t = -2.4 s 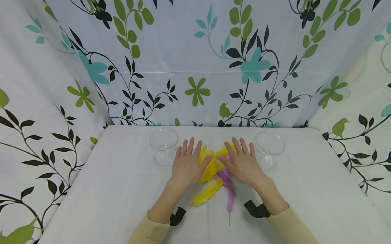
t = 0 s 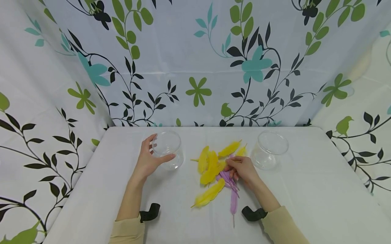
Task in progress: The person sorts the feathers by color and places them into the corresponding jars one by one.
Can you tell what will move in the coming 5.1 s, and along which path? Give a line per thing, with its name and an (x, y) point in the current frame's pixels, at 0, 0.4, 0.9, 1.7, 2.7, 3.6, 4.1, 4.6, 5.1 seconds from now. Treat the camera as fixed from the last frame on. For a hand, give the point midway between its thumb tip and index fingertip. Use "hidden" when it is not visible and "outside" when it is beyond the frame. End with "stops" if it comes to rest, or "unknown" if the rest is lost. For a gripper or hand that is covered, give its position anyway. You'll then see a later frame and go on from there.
yellow feather: (213, 174) (214, 173) (213, 172) (211, 160) (178, 146) (174, 155) stops
right hand: (223, 160) (223, 159) (221, 158) (222, 148) (189, 133) (187, 146) (215, 147) (220, 163) (218, 174)

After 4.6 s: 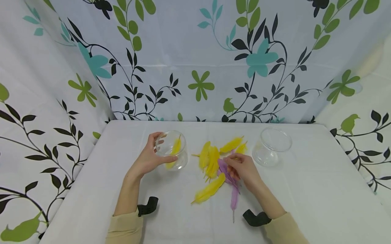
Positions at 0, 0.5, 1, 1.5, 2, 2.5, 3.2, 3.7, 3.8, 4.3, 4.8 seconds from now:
yellow feather: (210, 189) (210, 189) (209, 189) (207, 190) (207, 188) (207, 175) (206, 153) (195, 138) (192, 138) (177, 143) (173, 151)
right hand: (221, 159) (219, 170) (217, 179) (217, 179) (217, 175) (220, 167) (220, 148) (209, 132) (206, 132) (188, 135) (179, 142)

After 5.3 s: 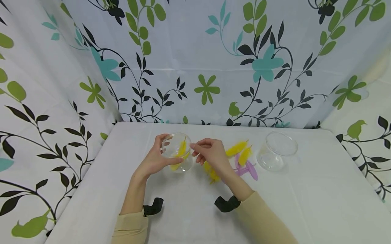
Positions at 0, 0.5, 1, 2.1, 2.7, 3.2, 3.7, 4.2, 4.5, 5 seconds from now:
yellow feather: (218, 164) (218, 164) (218, 164) (219, 164) (222, 162) (221, 159) (219, 158) (217, 156) (214, 149) (200, 137)
right hand: (190, 146) (214, 144) (225, 149) (219, 157) (225, 152) (226, 150) (226, 149) (225, 149) (224, 143) (209, 130)

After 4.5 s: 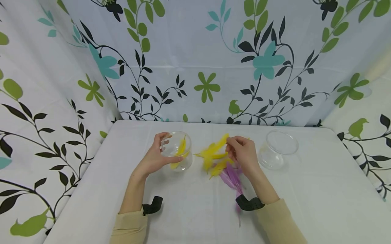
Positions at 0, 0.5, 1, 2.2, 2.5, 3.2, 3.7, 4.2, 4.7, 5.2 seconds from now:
yellow feather: (214, 148) (200, 135) (189, 138) (183, 145) stops
right hand: (224, 142) (209, 128) (197, 131) (189, 138) (190, 140) (224, 147) (240, 153) (237, 160) (236, 159) (238, 155)

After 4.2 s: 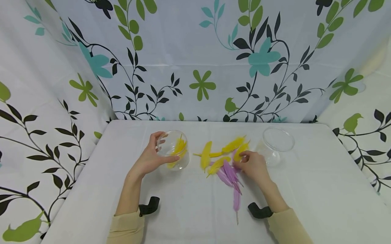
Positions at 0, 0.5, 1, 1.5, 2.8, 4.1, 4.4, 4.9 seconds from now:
yellow feather: (241, 152) (241, 150) (244, 146) (243, 146) (232, 142) (179, 146) stops
right hand: (233, 159) (233, 157) (235, 154) (238, 152) (235, 143) (186, 141) (189, 140) (230, 133)

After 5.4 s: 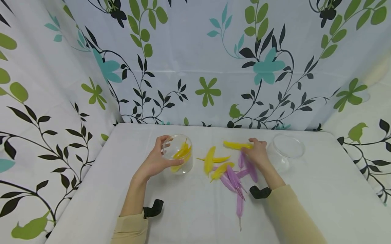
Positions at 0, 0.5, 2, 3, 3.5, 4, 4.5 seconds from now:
yellow feather: (238, 146) (236, 148) (195, 136) (180, 151) stops
right hand: (243, 144) (244, 148) (205, 134) (184, 143) (206, 139) (211, 155) (206, 165)

